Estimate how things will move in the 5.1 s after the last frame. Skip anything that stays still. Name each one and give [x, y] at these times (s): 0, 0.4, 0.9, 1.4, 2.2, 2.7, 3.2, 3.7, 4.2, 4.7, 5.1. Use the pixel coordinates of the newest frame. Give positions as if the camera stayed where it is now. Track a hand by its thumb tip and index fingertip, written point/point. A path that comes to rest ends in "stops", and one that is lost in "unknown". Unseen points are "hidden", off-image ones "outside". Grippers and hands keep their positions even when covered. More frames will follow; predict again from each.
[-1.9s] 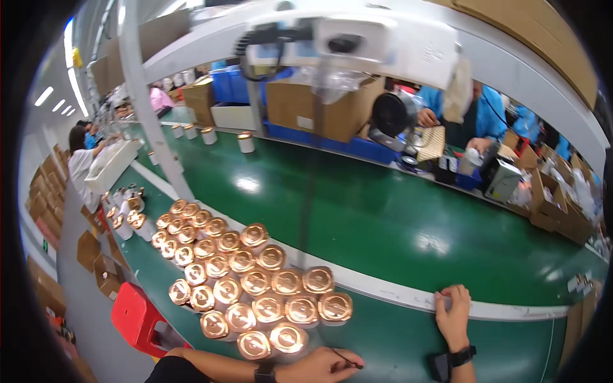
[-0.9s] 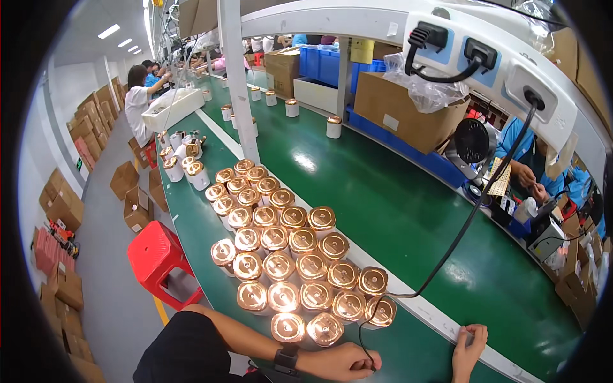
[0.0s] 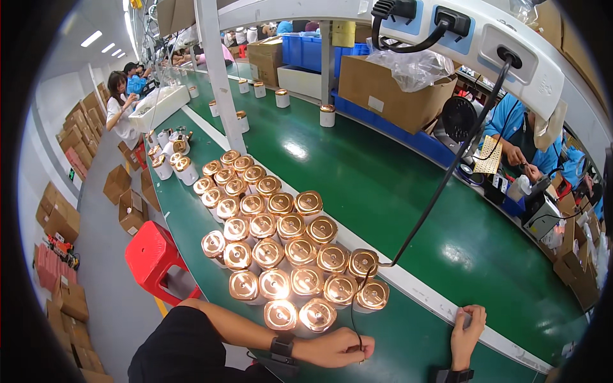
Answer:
black charging cable: [402, 251] [378, 250] [381, 259] [384, 258] [286, 241] [291, 251] [299, 253] [303, 250] [285, 246] stops
left hand: [362, 357]/[362, 355] [361, 356]/[364, 357] [361, 361]/[367, 357] [363, 363]/[366, 356] [349, 350]/[350, 344] [353, 356]/[356, 350] [352, 358]/[354, 358] [354, 355]/[357, 353] [352, 357]/[359, 352] [349, 354]/[359, 352] [349, 353]/[360, 350]

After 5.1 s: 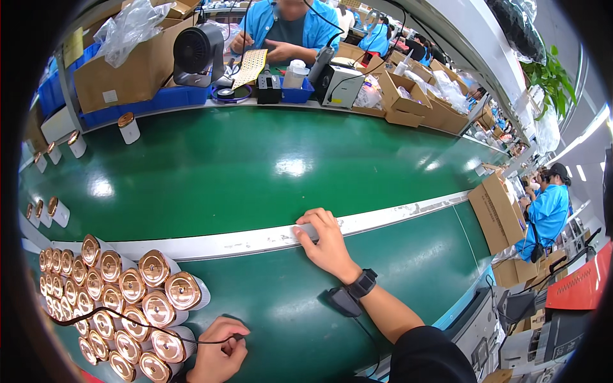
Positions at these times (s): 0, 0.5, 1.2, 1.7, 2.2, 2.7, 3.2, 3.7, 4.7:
black charging cable: [102, 308] [102, 314] [100, 316] [180, 231] [111, 241] [276, 230] [268, 219] [196, 375] [130, 372]
white humidifier with gold lid: [128, 128] [128, 128] [128, 128] [128, 128] [128, 128] [128, 128] [166, 152] [207, 313] [213, 321]
left hand: [243, 343]/[246, 335] [242, 342]/[247, 338] [244, 341]/[247, 338] [252, 337]/[250, 333] [248, 342]/[253, 339] [274, 342]/[270, 338] [274, 349]/[271, 341] [246, 354]/[241, 342] [243, 340]/[233, 339]
right hand: [298, 231]/[302, 223] [299, 231]/[301, 223] [298, 230]/[300, 223] [307, 223]/[309, 220] [294, 214]/[300, 217] [165, 139]/[192, 119] [206, 125]/[198, 134] [250, 289]/[225, 267] [237, 322]/[228, 284]

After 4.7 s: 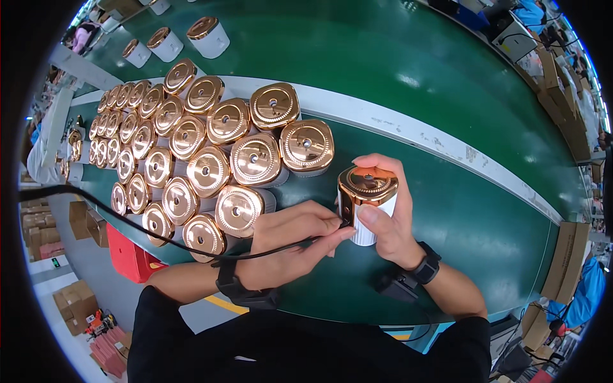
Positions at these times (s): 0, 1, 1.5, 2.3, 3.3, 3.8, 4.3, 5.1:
black charging cable: [163, 239] [255, 99] [258, 253] [158, 215] [162, 214] [241, 140] [264, 142] [270, 174]
white humidifier with gold lid: [367, 203] [536, 143] stops
white humidifier with gold lid: [208, 37] [208, 37] [357, 112] [361, 189] [368, 193] [466, 90] [490, 107] [490, 107]
left hand: [342, 237]/[334, 232] [362, 254]/[355, 246] [342, 245]/[340, 230] [339, 221]/[333, 214] [348, 227]/[343, 222] [362, 251]/[357, 248] [355, 236]/[350, 230] [356, 243]/[354, 233]
right hand: [353, 212]/[360, 161] [238, 49]/[261, 10] [392, 106]/[361, 98] [353, 194]/[369, 138] [352, 197]/[363, 149] [456, 84]/[480, 82] outside outside

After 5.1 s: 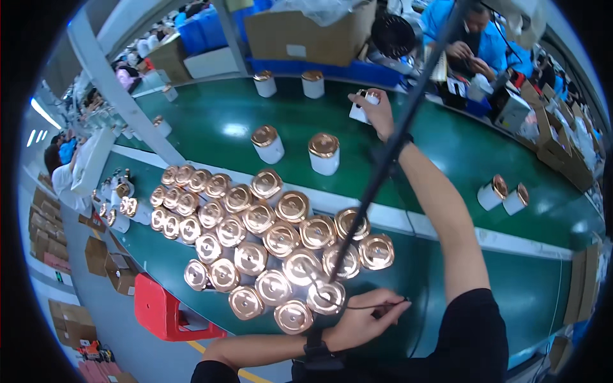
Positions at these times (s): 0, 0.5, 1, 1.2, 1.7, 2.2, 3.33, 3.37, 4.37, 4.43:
black charging cable: [340, 263] [266, 274] [272, 274] [267, 286] [271, 289] [240, 250] [267, 284] [268, 284] [265, 287] [264, 288]
white humidifier with gold lid: [363, 106] [437, 259] [433, 276] [428, 276] [429, 277] [491, 187] [519, 219] stops
white humidifier with gold lid: [324, 153] [324, 153] [324, 153] [324, 153] [324, 153] [324, 153] [427, 274] [427, 275] [419, 276] [418, 276]
left hand: [405, 309]/[403, 302] [393, 296]/[395, 286] [394, 295]/[394, 286] [395, 298]/[394, 288] [398, 303]/[398, 296] [401, 312]/[400, 308] [396, 293]/[397, 285] [396, 293]/[397, 286] [392, 297]/[393, 292] [391, 297]/[393, 292]
right hand: [354, 100]/[370, 94] [429, 241]/[428, 223] [406, 271]/[412, 249] [406, 270]/[410, 250] [409, 272]/[411, 253] [488, 174]/[500, 176] [416, 267]/[414, 235] [415, 268]/[415, 237] [400, 277]/[406, 251] [399, 277]/[407, 250]

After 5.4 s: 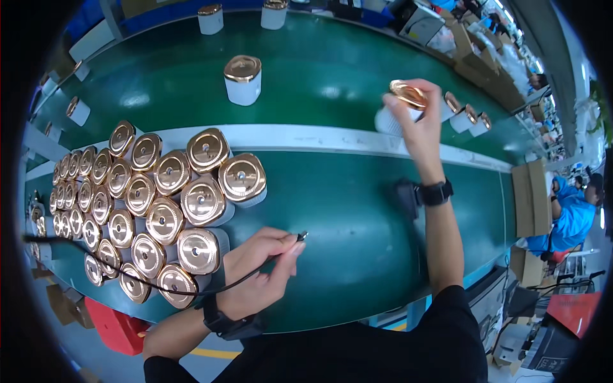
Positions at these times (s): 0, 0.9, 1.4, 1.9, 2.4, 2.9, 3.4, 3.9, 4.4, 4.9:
black charging cable: [134, 278] [135, 264] [139, 282] [136, 289] [131, 250] [120, 260] [102, 243] [131, 275] [130, 274] [119, 232]
white humidifier with gold lid: [400, 109] [448, 109] stops
white humidifier with gold lid: [242, 79] [303, 148] [300, 196] [306, 203] [392, 134] [461, 111] stops
white humidifier with gold lid: [323, 17] [323, 17] [323, 17] [323, 17] [323, 17] [323, 17] [327, 101] [302, 196] [302, 201] [412, 110]
left hand: [296, 250]/[294, 245] [290, 234]/[286, 227] [290, 232]/[286, 225] [297, 236]/[293, 232] [300, 238]/[299, 235] [307, 250]/[302, 248] [297, 246]/[294, 235] [287, 232]/[284, 221] [292, 237]/[290, 229] [308, 248]/[306, 246]
right hand: [388, 101]/[405, 90] [326, 116]/[294, 108] [297, 197]/[294, 152] [297, 209]/[298, 154] [380, 121]/[396, 105] [359, 43]/[384, 32] [343, 82]/[317, 75] [306, 195]/[297, 160] [302, 205]/[296, 168] [409, 102]/[426, 94]

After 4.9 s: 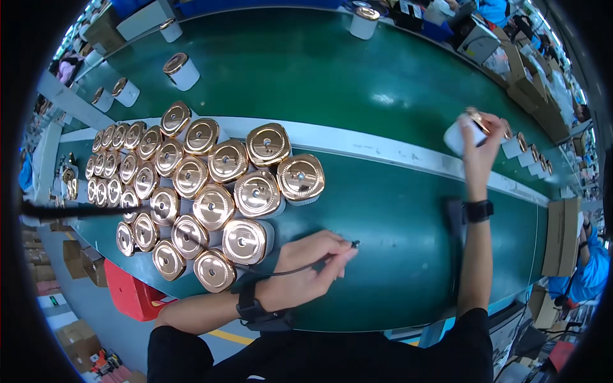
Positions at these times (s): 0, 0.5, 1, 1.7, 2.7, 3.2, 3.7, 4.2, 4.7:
black charging cable: [158, 213] [218, 209] [193, 172] [168, 221] [181, 197] [301, 169] [253, 132] [194, 214] [177, 246]
white humidifier with gold lid: [466, 133] [495, 128] stops
white humidifier with gold lid: [364, 23] [364, 23] [374, 94] [366, 227] [451, 134] [464, 121] stops
white humidifier with gold lid: [181, 72] [181, 72] [181, 72] [181, 72] [181, 72] [181, 72] [323, 142] [355, 214] [352, 212]
left hand: [347, 255]/[345, 253] [347, 257]/[345, 255] [341, 253]/[339, 248] [336, 249]/[335, 241] [338, 248]/[338, 244] [350, 248]/[344, 249] [347, 244]/[345, 233] [339, 243]/[340, 232] [336, 245]/[335, 236]
right hand: [461, 122]/[477, 116] [388, 45]/[416, 38] [378, 87]/[368, 81] [347, 230]/[356, 180] [435, 121]/[460, 113] [287, 80]/[308, 40] [372, 124]/[358, 113] [357, 219]/[359, 172] [344, 220]/[350, 174]

